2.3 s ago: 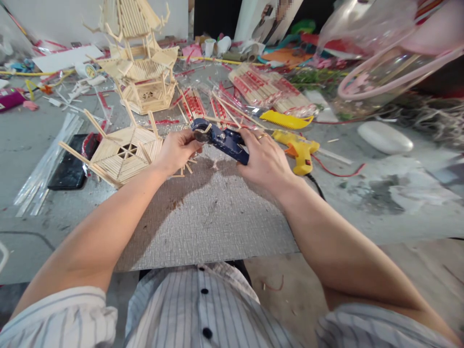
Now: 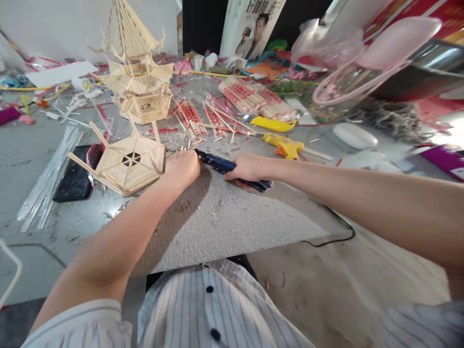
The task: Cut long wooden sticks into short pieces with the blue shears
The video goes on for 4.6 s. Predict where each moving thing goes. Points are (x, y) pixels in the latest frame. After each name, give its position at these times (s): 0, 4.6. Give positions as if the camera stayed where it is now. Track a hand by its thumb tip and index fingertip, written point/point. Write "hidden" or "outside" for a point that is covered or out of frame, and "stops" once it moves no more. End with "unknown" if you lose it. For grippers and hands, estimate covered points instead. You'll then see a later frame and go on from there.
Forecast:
blue shears: (223, 166) (231, 153)
left hand: (198, 159)/(192, 162) (245, 184)/(241, 151)
right hand: (225, 178)/(237, 184) (221, 151)/(218, 162)

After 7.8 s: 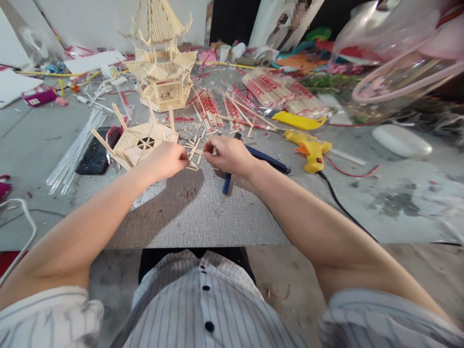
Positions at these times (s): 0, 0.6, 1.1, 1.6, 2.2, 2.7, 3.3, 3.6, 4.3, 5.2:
left hand: (186, 162)/(186, 166) (197, 149)/(200, 148) (198, 150)/(198, 152) (206, 152)/(205, 136) (206, 138)/(197, 136) (194, 130)/(195, 141) (195, 131)/(191, 145) (200, 141)/(199, 155) (205, 162)/(208, 165) (209, 147)/(207, 152)
right hand: (206, 154)/(205, 154) (203, 150)/(212, 148) (226, 124)/(230, 136) (214, 142)/(206, 127) (209, 150)/(190, 130) (210, 152)/(189, 133) (207, 154)/(185, 141) (240, 110)/(234, 107) unknown

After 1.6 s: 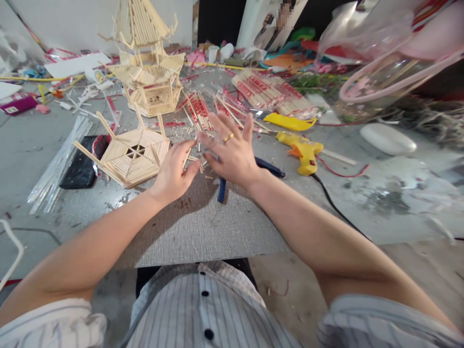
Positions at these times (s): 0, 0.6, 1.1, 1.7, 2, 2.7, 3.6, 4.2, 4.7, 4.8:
long wooden stick: hidden hidden hidden hidden hidden hidden (169, 119) (194, 116) (193, 117) (190, 116)
long wooden stick: hidden hidden hidden hidden hidden hidden (244, 112) (244, 112) (234, 83) (232, 76)
left hand: (198, 162)/(197, 145) (197, 150)/(189, 147) (185, 141)/(186, 151) (186, 143)/(183, 156) (192, 152)/(191, 166) (199, 172)/(201, 174) (202, 158)/(199, 162) (195, 153)/(190, 163) (193, 154)/(192, 163) (191, 154)/(194, 161)
right hand: (206, 150)/(197, 135) (202, 159)/(181, 141) (203, 161)/(180, 143) (200, 163)/(176, 151) (232, 117)/(225, 113) unknown

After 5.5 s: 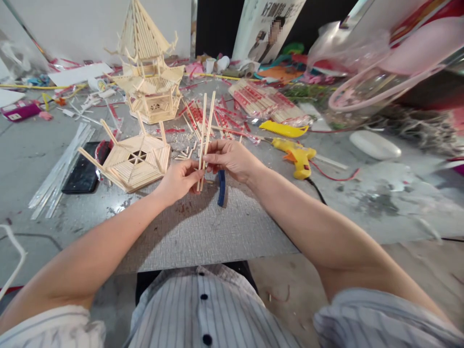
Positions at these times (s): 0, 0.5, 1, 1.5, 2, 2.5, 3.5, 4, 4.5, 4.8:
long wooden stick: (202, 137) (202, 138) (206, 137) (211, 114) (231, 125) stops
long wooden stick: (208, 138) (205, 140) (207, 141) (213, 114) (208, 121) (215, 131) (199, 122) (201, 126) (216, 122) (218, 128)
short wooden stick piece: hidden hidden hidden (204, 168) (197, 175) (198, 174) (200, 171) stops
left hand: (204, 172)/(204, 174) (205, 172)/(205, 176) (207, 173)/(204, 177) (206, 174)/(201, 182) (198, 164)/(199, 168) (203, 168)/(200, 173) (199, 170)/(197, 164) (201, 169)/(198, 168) (206, 177)/(202, 168) (207, 177)/(203, 168)
right hand: (198, 159)/(205, 155) (200, 160)/(203, 153) (198, 158)/(203, 156) (207, 120)/(212, 121) (205, 129)/(208, 131) (209, 151)/(209, 154) (206, 163)/(200, 161) (199, 171)/(202, 167) (201, 163)/(205, 162) (203, 161)/(206, 163)

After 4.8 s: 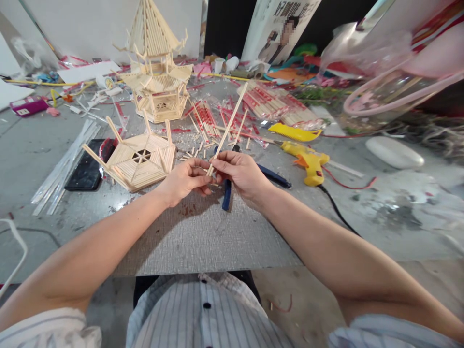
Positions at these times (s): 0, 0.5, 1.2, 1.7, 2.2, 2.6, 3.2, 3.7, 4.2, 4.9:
blue shears: (233, 168) (233, 168) (233, 168) (233, 168) (233, 168) (233, 168) (230, 162) (225, 160) (227, 140) (239, 124)
long wooden stick: (228, 128) (235, 125) (232, 127) (230, 122) (232, 123) (241, 119) (231, 104) (236, 103) (276, 106) (268, 67)
short wooden stick piece: (207, 172) (206, 172) (202, 170) (198, 166) (197, 165) (202, 168) hidden hidden hidden hidden
left hand: (213, 179)/(209, 169) (208, 175)/(208, 171) (209, 176)/(211, 169) (208, 174)/(207, 163) (208, 175)/(205, 162) (209, 173)/(211, 178) (201, 164)/(202, 169) (204, 166)/(206, 170) (225, 182)/(222, 188) (208, 162)/(208, 168)
right hand: (210, 162)/(213, 164) (207, 165)/(212, 164) (208, 165)/(211, 162) (207, 166)/(209, 161) (204, 170)/(209, 158) (205, 167)/(212, 157) (218, 175)/(243, 176) (224, 172)/(233, 158) (216, 160)/(235, 143) (243, 137)/(234, 136)

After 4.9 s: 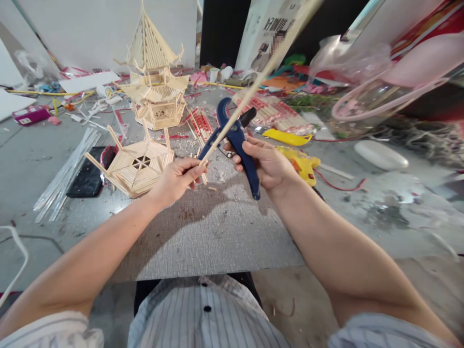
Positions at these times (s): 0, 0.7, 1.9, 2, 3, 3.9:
blue shears: (233, 133) (231, 147) (244, 134) (230, 142) (223, 153) (225, 158)
long wooden stick: (257, 83) (294, 176) (241, 95) (220, 82) (252, 96) (311, 124)
left hand: (205, 169)/(206, 174) (211, 184)/(212, 183) (205, 169)/(207, 175) (196, 162)/(199, 169) (221, 181)/(218, 190) (222, 186)/(220, 194)
right hand: (237, 145)/(229, 143) (241, 145)/(237, 151) (221, 160)/(228, 152) (218, 166)/(225, 149) (215, 158)/(226, 151) (218, 161)/(214, 165)

